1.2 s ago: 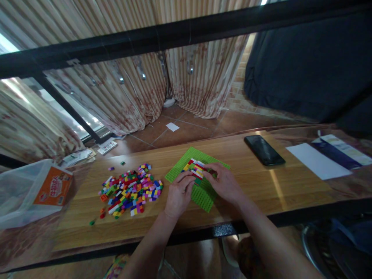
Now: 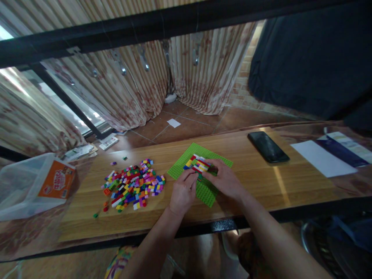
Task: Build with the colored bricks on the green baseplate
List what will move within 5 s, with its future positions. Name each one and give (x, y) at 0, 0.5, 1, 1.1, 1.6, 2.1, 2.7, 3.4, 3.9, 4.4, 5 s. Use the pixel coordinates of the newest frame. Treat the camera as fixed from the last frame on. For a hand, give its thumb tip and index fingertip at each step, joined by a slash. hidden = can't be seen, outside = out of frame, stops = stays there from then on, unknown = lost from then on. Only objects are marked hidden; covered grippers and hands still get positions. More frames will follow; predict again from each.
left hand: (196, 178)/(201, 177) (196, 180)/(200, 178) (171, 172)/(175, 166) (159, 169)/(162, 163) (144, 168)/(147, 163) (120, 185)/(123, 184) (116, 199)/(116, 200) (127, 184)/(131, 183) (197, 182)/(200, 180) (201, 181)/(203, 177) (200, 182)/(201, 168)
right hand: (204, 173)/(203, 161) (203, 173)/(201, 161) (195, 181)/(198, 158) (198, 179)/(198, 158) (215, 181)/(198, 161) (209, 180)/(193, 163) (194, 178)/(189, 166) (214, 165)/(212, 154) (216, 166)/(212, 156) (214, 169)/(209, 161) (205, 175)/(206, 158)

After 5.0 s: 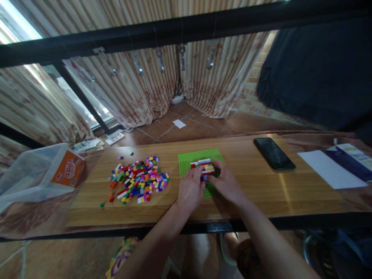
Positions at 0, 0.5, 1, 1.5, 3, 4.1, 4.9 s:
small green brick: hidden hidden hidden hidden (188, 166) (196, 162) (196, 162)
left hand: (203, 181)/(205, 168) (203, 183)/(205, 169) (166, 169)/(166, 159) (120, 180)/(124, 172) (188, 168)/(191, 166) (194, 162)/(196, 161) (195, 163)/(197, 164)

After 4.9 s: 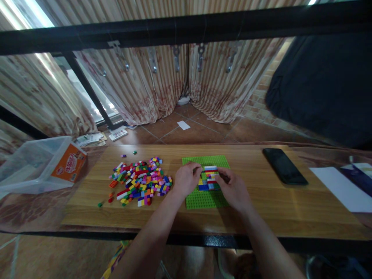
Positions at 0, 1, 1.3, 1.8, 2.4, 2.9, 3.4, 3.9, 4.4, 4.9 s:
red brick: hidden hidden hidden hidden hidden hidden hidden (140, 166) (183, 164) (186, 167)
left hand: (201, 168)/(203, 170) (193, 163)/(197, 163) (160, 159)/(166, 160) (107, 181)/(108, 179) (122, 168)/(123, 166) (125, 171)/(129, 170) (140, 178)/(141, 174) (138, 171)/(142, 170) (184, 173)/(185, 173) (188, 175)/(189, 176)
right hand: (216, 175)/(215, 169) (216, 175)/(215, 170) (212, 176)/(217, 168) (207, 178)/(212, 169) (207, 177)/(213, 169) (207, 177)/(213, 169) (207, 177)/(213, 168) (207, 177)/(212, 168) (185, 174)/(186, 168) (190, 173)/(189, 175)

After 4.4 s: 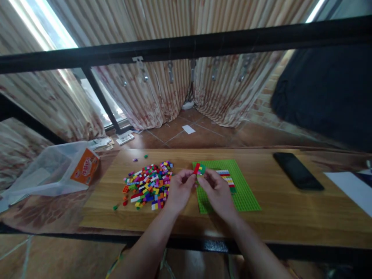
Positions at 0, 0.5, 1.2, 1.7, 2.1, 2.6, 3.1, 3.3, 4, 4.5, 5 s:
red brick: (196, 168) (200, 171) (199, 176) (176, 165) (179, 167) (181, 165) (201, 178) (203, 180) (210, 179) stops
square green brick: (202, 169) (205, 172) (204, 176) (191, 185) (183, 182) (182, 177) (180, 172) stops
left hand: (199, 176)/(199, 177) (203, 178)/(203, 180) (205, 178)/(202, 186) (179, 169)/(180, 173) (181, 172)/(183, 170) (185, 170)/(185, 168) (202, 181)/(203, 185) (205, 183)/(206, 183) (208, 184)/(209, 191) (214, 184)/(212, 193) (210, 182)/(211, 178)
right hand: (200, 178)/(199, 172) (205, 176)/(204, 179) (204, 178)/(205, 185) (192, 187)/(190, 190) (187, 193)/(181, 179) (196, 189)/(188, 177) (199, 184)/(199, 173) (205, 183)/(202, 177) (225, 175)/(221, 174) (224, 177)/(219, 174) (223, 177)/(216, 174)

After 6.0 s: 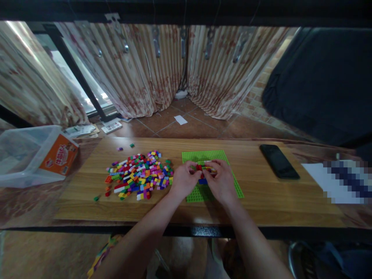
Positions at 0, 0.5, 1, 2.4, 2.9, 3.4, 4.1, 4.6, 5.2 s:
square green brick: (169, 162) (169, 162) (169, 162) (169, 162) (169, 162) (168, 160) (192, 169) (211, 170) (205, 173)
left hand: (199, 172)/(198, 167) (199, 172)/(198, 167) (200, 171)/(199, 167) (137, 152)/(138, 150) (161, 164)/(168, 159) (167, 162)/(171, 161) (193, 172)/(192, 174) (189, 168)/(190, 167) (191, 172)/(195, 173)
right hand: (205, 169)/(203, 164) (206, 172)/(204, 165) (207, 171)/(205, 165) (174, 185)/(173, 179) (173, 183)/(171, 178) (184, 177)/(180, 175) (194, 170)/(191, 170) (214, 169)/(211, 171) (205, 174)/(204, 174)

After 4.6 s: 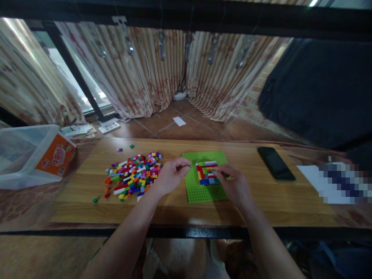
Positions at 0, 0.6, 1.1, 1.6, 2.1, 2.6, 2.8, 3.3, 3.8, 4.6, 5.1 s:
square green brick: (212, 171) (206, 174) (207, 175) (207, 173) (206, 174) (201, 172) (202, 172) (208, 173) stops
left hand: (190, 169)/(192, 168) (192, 174)/(196, 174) (190, 173)/(195, 175) (191, 174)/(196, 175) (194, 177)/(198, 177) (199, 177)/(202, 172) (200, 176)/(203, 171) (198, 175)/(201, 173) (198, 176)/(202, 175) stops
right hand: (215, 171)/(212, 172) (206, 175)/(205, 175) (209, 174)/(208, 172) (208, 174)/(208, 173) (207, 173)/(207, 172) (204, 175)/(202, 173) (204, 175)/(201, 174) (211, 174)/(208, 174) (210, 174)/(206, 175) (210, 173)/(209, 172) (209, 173)/(208, 172)

